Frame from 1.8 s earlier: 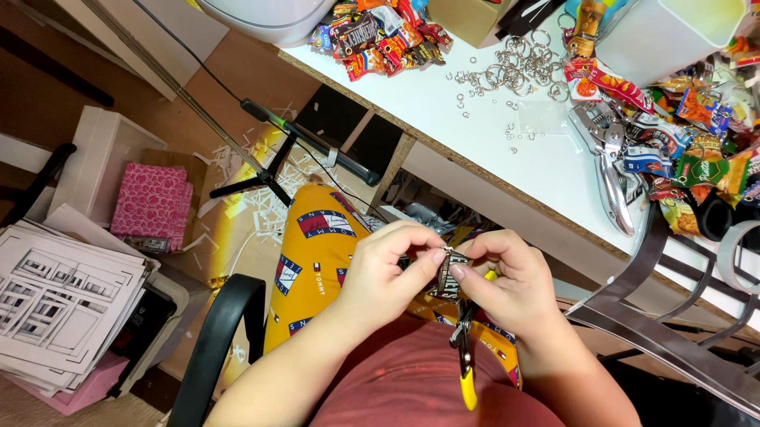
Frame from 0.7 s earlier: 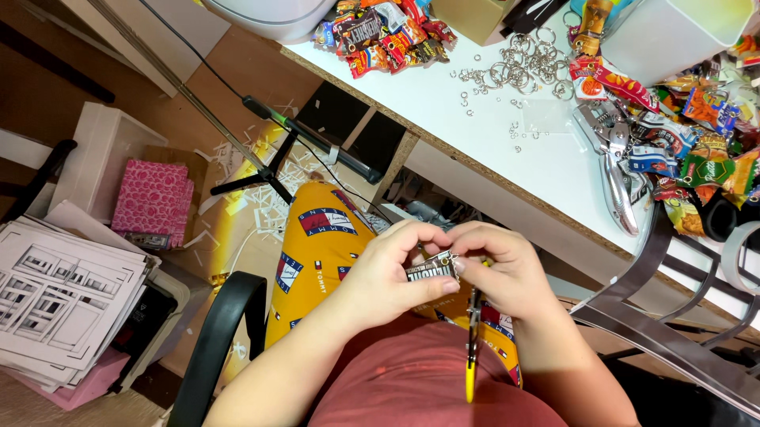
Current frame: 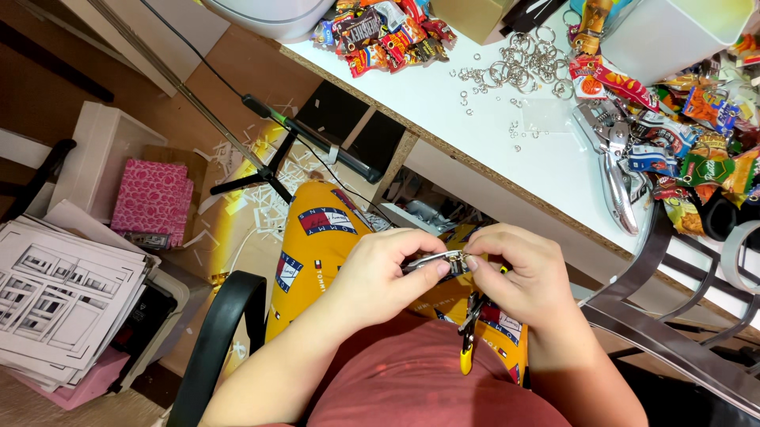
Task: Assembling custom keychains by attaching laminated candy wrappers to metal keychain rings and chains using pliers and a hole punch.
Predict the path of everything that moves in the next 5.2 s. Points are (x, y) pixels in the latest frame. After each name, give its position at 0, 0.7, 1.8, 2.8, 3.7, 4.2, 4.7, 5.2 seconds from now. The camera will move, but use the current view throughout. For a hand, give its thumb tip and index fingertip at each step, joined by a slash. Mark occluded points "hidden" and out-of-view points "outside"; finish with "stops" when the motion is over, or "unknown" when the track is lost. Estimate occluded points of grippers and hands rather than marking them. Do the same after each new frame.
brown Hershey's wrapper keychain: (437, 262) (441, 289) (451, 285) (442, 266) (441, 275) (438, 261) (435, 264) (451, 274)
yellow-handled black pliers: (471, 318) (476, 329) (492, 330) (489, 332) (480, 325) (487, 325) (484, 328) (480, 330)
left hand: (443, 261)/(447, 254) (450, 269)/(457, 268) (453, 266)/(458, 258) (440, 264)/(452, 263) (445, 263)/(459, 265) (445, 268)/(445, 245) (445, 270)/(440, 249) (447, 268)/(448, 261)
right hand: (469, 255)/(468, 261) (461, 265)/(456, 271) (475, 265)/(465, 261) (468, 271)/(465, 244) (476, 249)/(474, 257) (477, 253)/(478, 262) (471, 257)/(471, 265) (474, 252)/(469, 264)

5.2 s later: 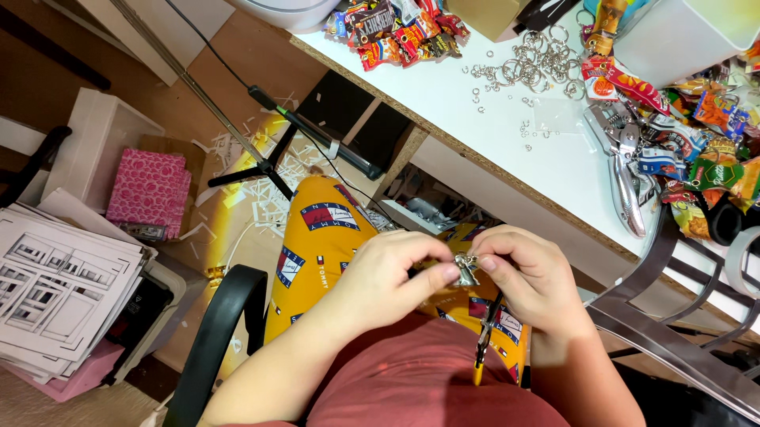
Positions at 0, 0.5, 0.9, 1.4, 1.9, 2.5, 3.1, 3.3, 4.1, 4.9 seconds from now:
brown Hershey's wrapper keychain: (461, 272) (463, 269) (461, 265) (463, 265) (468, 273) (474, 261) (466, 268) (466, 276) (466, 281) (473, 277)
yellow-handled black pliers: (488, 329) (481, 326) (464, 321) (478, 327) (494, 336) (471, 321) (459, 323) (478, 343) (499, 354) (504, 355)
left hand: (458, 266)/(458, 259) (453, 259)/(458, 262) (454, 251)/(449, 255) (456, 245)/(455, 252) (465, 245)/(467, 251) (466, 243)/(464, 251) (459, 247)/(458, 252) (462, 248)/(460, 256) (489, 285)/(480, 260) (486, 288)/(484, 235)
right hand: (484, 251)/(478, 262) (480, 253)/(474, 262) (474, 262)/(469, 261) (474, 259)/(475, 242) (484, 254)/(469, 257) (487, 260)/(482, 255) (472, 280)/(475, 265) (498, 292)/(485, 266) (493, 264)/(487, 284) (487, 263)/(485, 282)

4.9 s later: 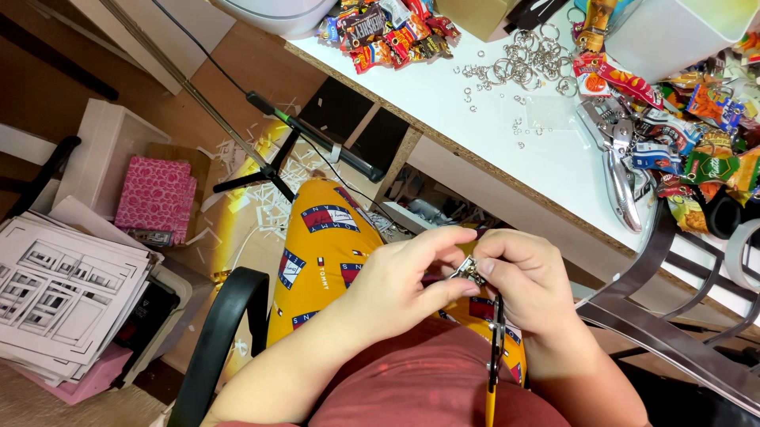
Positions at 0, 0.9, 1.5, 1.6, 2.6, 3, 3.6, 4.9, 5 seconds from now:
brown Hershey's wrapper keychain: (463, 273) (457, 298) (452, 279) (451, 282) (431, 278) (441, 296) (444, 296) (454, 274) (457, 280)
yellow-handled black pliers: (495, 350) (491, 342) (500, 329) (494, 331) (526, 355) (518, 314) (507, 305) (567, 312) (565, 311)
left hand: (475, 283)/(472, 231) (447, 259)/(445, 267) (443, 253)/(458, 283) (452, 260)/(461, 288) (437, 256)/(451, 272) (446, 276)/(462, 298) (453, 286)/(465, 297) (444, 272)/(456, 284) (445, 271)/(463, 290)
right hand: (478, 259)/(477, 279) (464, 262)/(457, 275) (471, 247)/(462, 261) (467, 249)/(456, 260) (495, 272)/(498, 277) (501, 224)/(501, 232) (489, 225)/(487, 235) (528, 229)/(526, 227) (528, 229)/(527, 227)

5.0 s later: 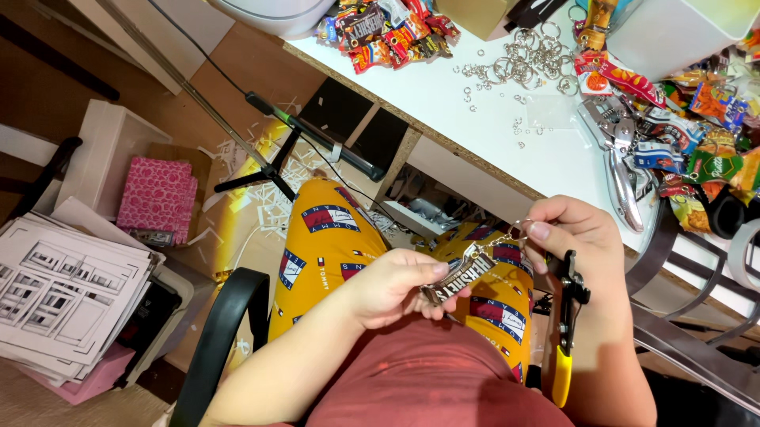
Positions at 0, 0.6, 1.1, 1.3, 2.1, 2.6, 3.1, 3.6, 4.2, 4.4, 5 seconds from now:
brown Hershey's wrapper keychain: (458, 278) (455, 284) (476, 249) (562, 203) (739, 124) (745, 132) outside stops
yellow-handled black pliers: (568, 308) (562, 308) (603, 310) (654, 285) outside outside (456, 248) (471, 269) (569, 193) (621, 167) (613, 133)
left hand: (447, 269)/(464, 288) (443, 278)/(468, 288) (429, 246)/(468, 278) (439, 250)/(472, 275) (442, 263)/(463, 271) (441, 266)/(463, 274) (467, 289)/(465, 267) (457, 290)/(453, 318) (447, 231)/(445, 205) (454, 200)/(454, 188) (497, 46)/(491, 32)
right hand: (530, 227)/(529, 224) (528, 226)/(526, 226) (557, 225)/(552, 221) (607, 200)/(600, 198) outside outside (480, 201)/(472, 196) (491, 317)/(436, 269) (554, 206)/(536, 206) (606, 179)/(612, 152) (591, 170)/(629, 113)

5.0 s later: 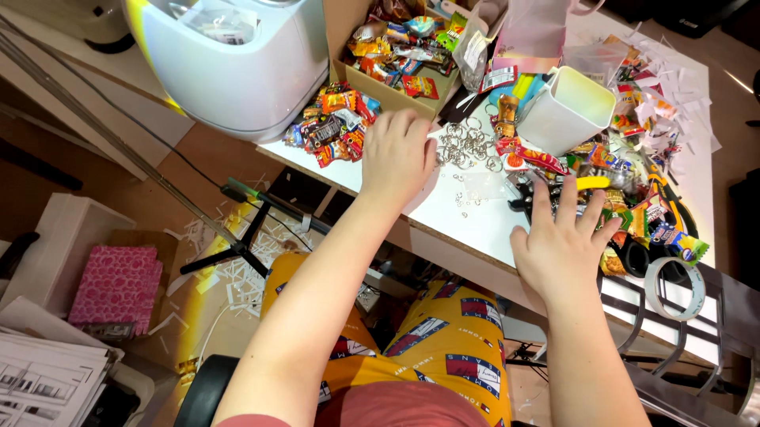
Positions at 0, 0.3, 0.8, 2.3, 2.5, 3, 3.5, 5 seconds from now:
red and yellow mini snack wrapper: (419, 87) (419, 87) (419, 87) (468, 134) (432, 140) (386, 123) (384, 128) (386, 191)
small metal jump ring: hidden hidden hidden hidden hidden hidden (458, 152) (423, 190)
left hand: (430, 140)/(424, 131) (423, 158)/(416, 148) (421, 175)/(415, 154) (431, 154)/(430, 133) (441, 158)/(431, 128) (404, 135)/(391, 121) (400, 137)/(397, 121) (416, 195)/(401, 185)
right hand: (521, 230)/(541, 184) (512, 226)/(534, 185) (484, 195)/(490, 164) (454, 151)/(475, 125) (432, 172)/(448, 126) (449, 170)/(442, 156) (464, 153)/(458, 145) (429, 198)/(424, 182)

